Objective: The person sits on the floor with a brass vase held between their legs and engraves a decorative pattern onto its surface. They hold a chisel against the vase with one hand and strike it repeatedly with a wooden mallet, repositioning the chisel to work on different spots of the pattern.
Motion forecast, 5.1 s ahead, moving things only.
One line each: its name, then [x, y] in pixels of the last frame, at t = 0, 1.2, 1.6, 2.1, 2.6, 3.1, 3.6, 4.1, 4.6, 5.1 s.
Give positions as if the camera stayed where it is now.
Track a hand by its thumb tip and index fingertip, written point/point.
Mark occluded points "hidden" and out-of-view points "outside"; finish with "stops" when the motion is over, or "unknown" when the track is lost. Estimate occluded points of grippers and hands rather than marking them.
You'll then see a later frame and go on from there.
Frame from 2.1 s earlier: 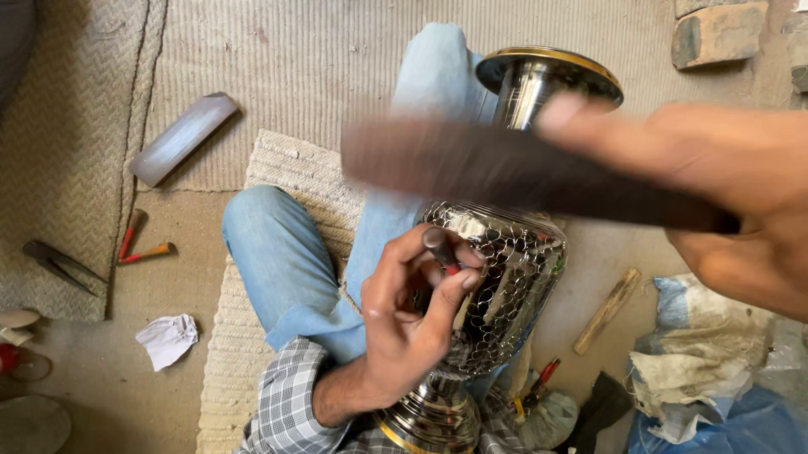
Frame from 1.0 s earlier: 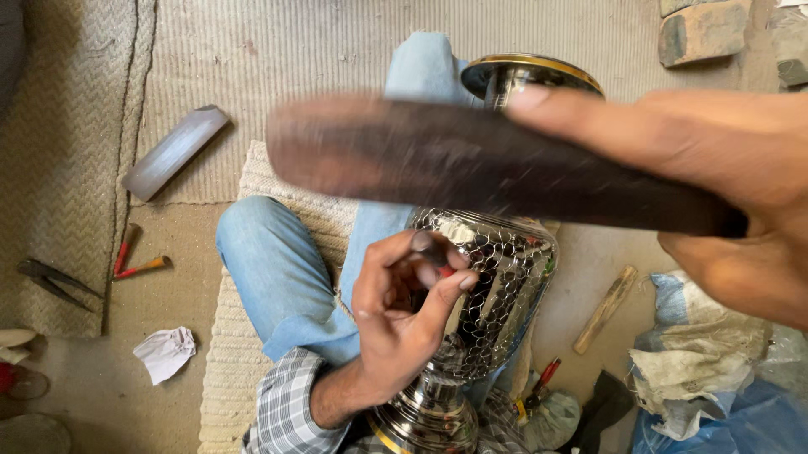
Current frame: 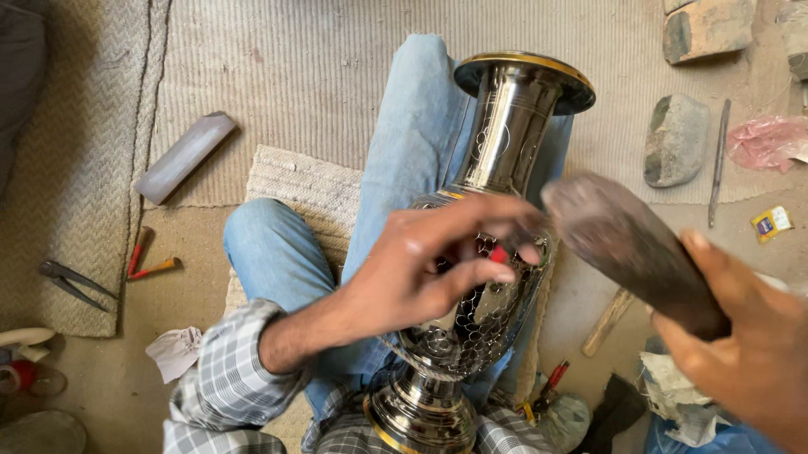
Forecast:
dark wooden mallet: [638, 256] [690, 248] [598, 161] [572, 97] [621, 188] [648, 251] [736, 257] [593, 177] [603, 213] [695, 216]
red-banded metal chisel: [508, 248] [523, 266] [464, 241] [433, 243] [498, 248] [527, 252] [536, 272] [453, 232] [499, 248] [539, 258]
left hand: [509, 275]/[530, 218] [493, 280]/[538, 232] [477, 260]/[470, 204] [464, 261]/[419, 219] [495, 269]/[505, 214] [517, 275]/[561, 228] [492, 274]/[563, 247] [478, 252]/[453, 206] [500, 265]/[515, 221] [513, 274]/[560, 229]
right hand: [660, 307]/[700, 237] [677, 296]/[689, 277] [683, 222]/[638, 138] [699, 177]/[620, 94] [691, 252]/[656, 146] [664, 316]/[703, 237] [675, 317]/[687, 282] [661, 232]/[647, 144] [693, 262]/[679, 195] [673, 301]/[694, 259]

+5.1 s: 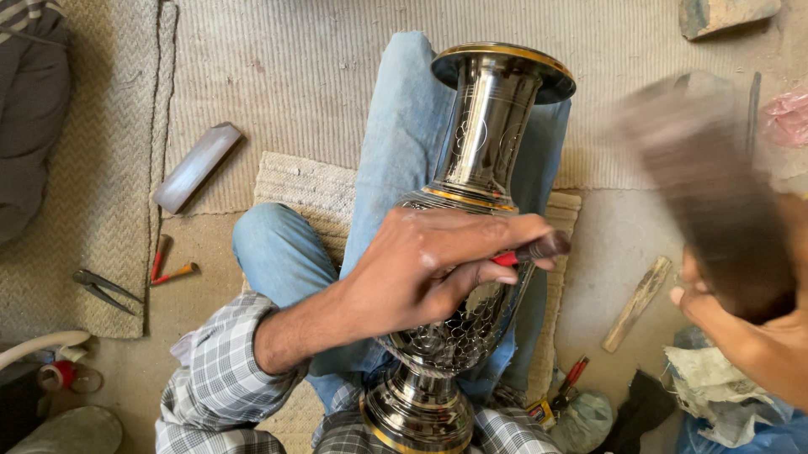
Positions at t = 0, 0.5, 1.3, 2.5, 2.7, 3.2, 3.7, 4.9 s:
dark wooden mallet: [710, 202] [688, 297] [678, 342] [670, 228] [620, 203] [603, 207] [724, 223] [593, 295]
red-banded metal chisel: [526, 252] [554, 292] [567, 312] [519, 241] [494, 236] [474, 246] [549, 260] [232, 263]
left hand: [503, 270]/[545, 222] [503, 286]/[589, 275] [523, 308]/[616, 313] [497, 263]/[539, 208] [489, 255]/[501, 193] [483, 254]/[471, 213] [515, 274]/[565, 236] [244, 271]/[225, 254]
right hand: [689, 293]/[710, 247] [643, 335]/[698, 293] [620, 347]/[695, 329] [686, 286]/[709, 248] [673, 263]/[678, 223] [660, 229]/[662, 171] [668, 293]/[695, 248] [532, 302]/[571, 293]

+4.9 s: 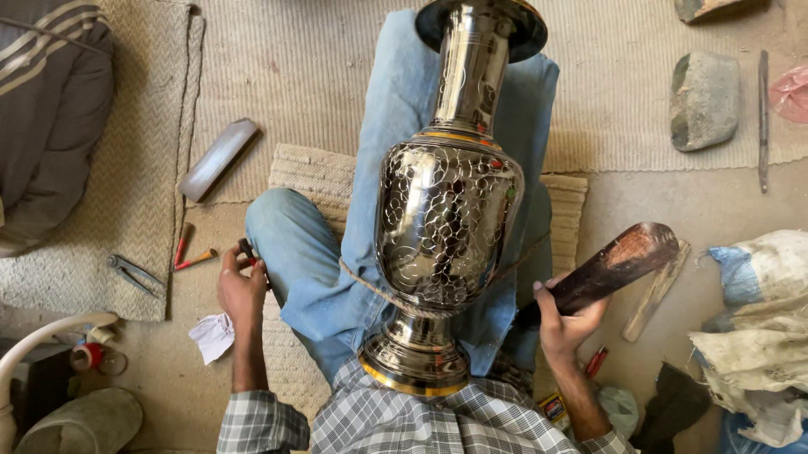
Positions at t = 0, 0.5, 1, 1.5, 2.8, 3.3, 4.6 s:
dark wooden mallet: [603, 274] [606, 276] [611, 275] [662, 231] [467, 214] [457, 194] [641, 294]
red-banded metal chisel: [250, 256] [250, 255] [240, 251] [337, 247] [424, 256] [416, 248] hidden
left hand: [261, 264]/[244, 248] [259, 256]/[240, 241] [250, 254]/[232, 239] [354, 257]/[323, 223] [439, 261]/[426, 236] [435, 257]/[399, 225] [460, 284]/[479, 285]
right hand: [541, 285]/[580, 273] [544, 283]/[588, 266] [547, 285]/[592, 270] [573, 284]/[601, 269] [587, 227]/[473, 162] [593, 189]/[447, 162] [731, 320]/[717, 262]

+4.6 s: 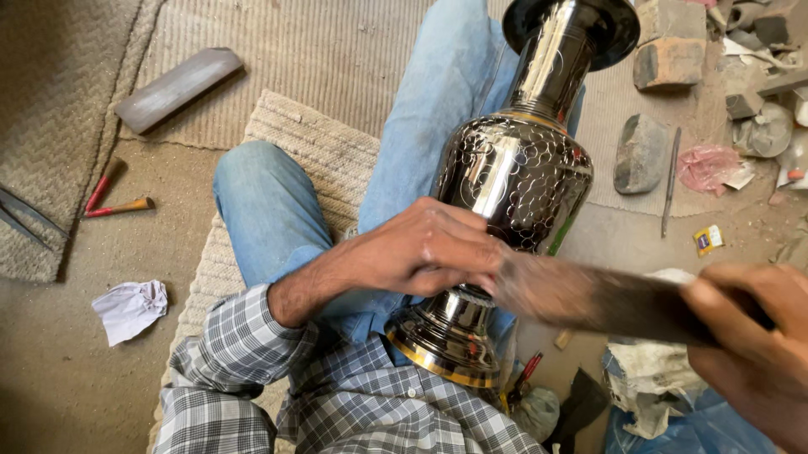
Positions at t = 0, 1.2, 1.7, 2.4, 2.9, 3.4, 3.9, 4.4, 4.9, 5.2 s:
dark wooden mallet: [629, 303] [707, 379] [608, 239] [584, 222] [625, 244] [625, 305] [608, 251] [531, 212] [490, 199] [480, 225]
red-banded metal chisel: hidden [540, 323] [471, 229] [475, 251] [482, 269] [489, 287] [473, 238] [457, 258] stops
left hand: [481, 275]/[522, 276] [512, 309]/[549, 315] [482, 252]/[474, 200] [487, 266]/[482, 241] [488, 274]/[494, 248] [484, 288]/[517, 286] [476, 261]/[481, 219] [456, 264]/[468, 255] [446, 267]/[438, 246] [441, 276]/[427, 244]
right hand: [695, 330]/[709, 280] [698, 319]/[719, 307] [686, 280]/[671, 219] [686, 256]/[653, 174] [676, 269]/[663, 198] [714, 347]/[698, 281] [701, 292]/[676, 232] [639, 263]/[590, 185] [647, 230]/[546, 163] [632, 238]/[530, 184]

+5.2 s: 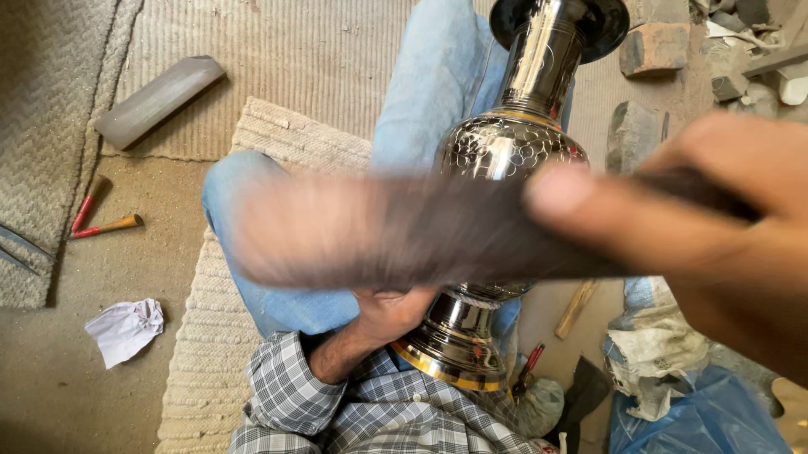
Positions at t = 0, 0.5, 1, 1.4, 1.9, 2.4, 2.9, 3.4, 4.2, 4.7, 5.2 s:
dark wooden mallet: [480, 230] [530, 208] [499, 227] [515, 225] [487, 201] [610, 249] [719, 353] [709, 389] [593, 222] [531, 240] [472, 204]
red-banded metal chisel: [452, 257] [449, 255] hidden hidden hidden [491, 266] [549, 307] [538, 337] [445, 246] hidden hidden
left hand: [441, 278]/[425, 246] [458, 264]/[440, 234] [456, 272]/[425, 238] [458, 268]/[434, 230] [463, 269]/[409, 229] [494, 277]/[505, 254] [507, 296]/[561, 295] [506, 326]/[570, 340] [457, 260]/[445, 222] [440, 268]/[435, 237] [435, 276]/[439, 239]
right hand: [633, 234]/[529, 187] [655, 212]/[546, 180] [652, 226]/[527, 199] [657, 215]/[506, 182] [652, 219]/[554, 186] [684, 271]/[689, 210] [654, 343]/[703, 310] [640, 333]/[695, 340] [663, 259]/[665, 193] [648, 236]/[530, 211] [660, 228]/[553, 198]

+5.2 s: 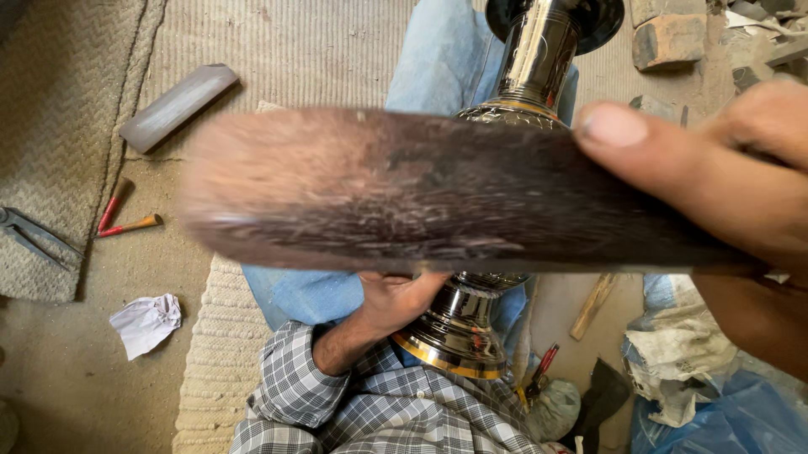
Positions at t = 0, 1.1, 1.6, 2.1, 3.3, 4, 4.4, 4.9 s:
dark wooden mallet: [467, 192] [589, 291] [592, 261] [587, 191] [425, 247] [606, 217] [649, 262] [663, 311]
red-banded metal chisel: hidden hidden [456, 235] [444, 246] hidden [476, 242] [512, 264] [543, 293]
left hand: [439, 270]/[443, 234] [460, 278]/[487, 267] [466, 252]/[476, 220] [458, 257]/[442, 231] [400, 285]/[428, 247] [482, 265]/[476, 240] [492, 277]/[523, 251] [512, 297]/[574, 285]
right hand: [660, 213]/[543, 181] [673, 314]/[651, 275] [656, 296]/[640, 234] [663, 231]/[666, 156] [632, 231]/[531, 197] [675, 251]/[641, 171] [675, 295]/[665, 246] [611, 332]/[681, 310]

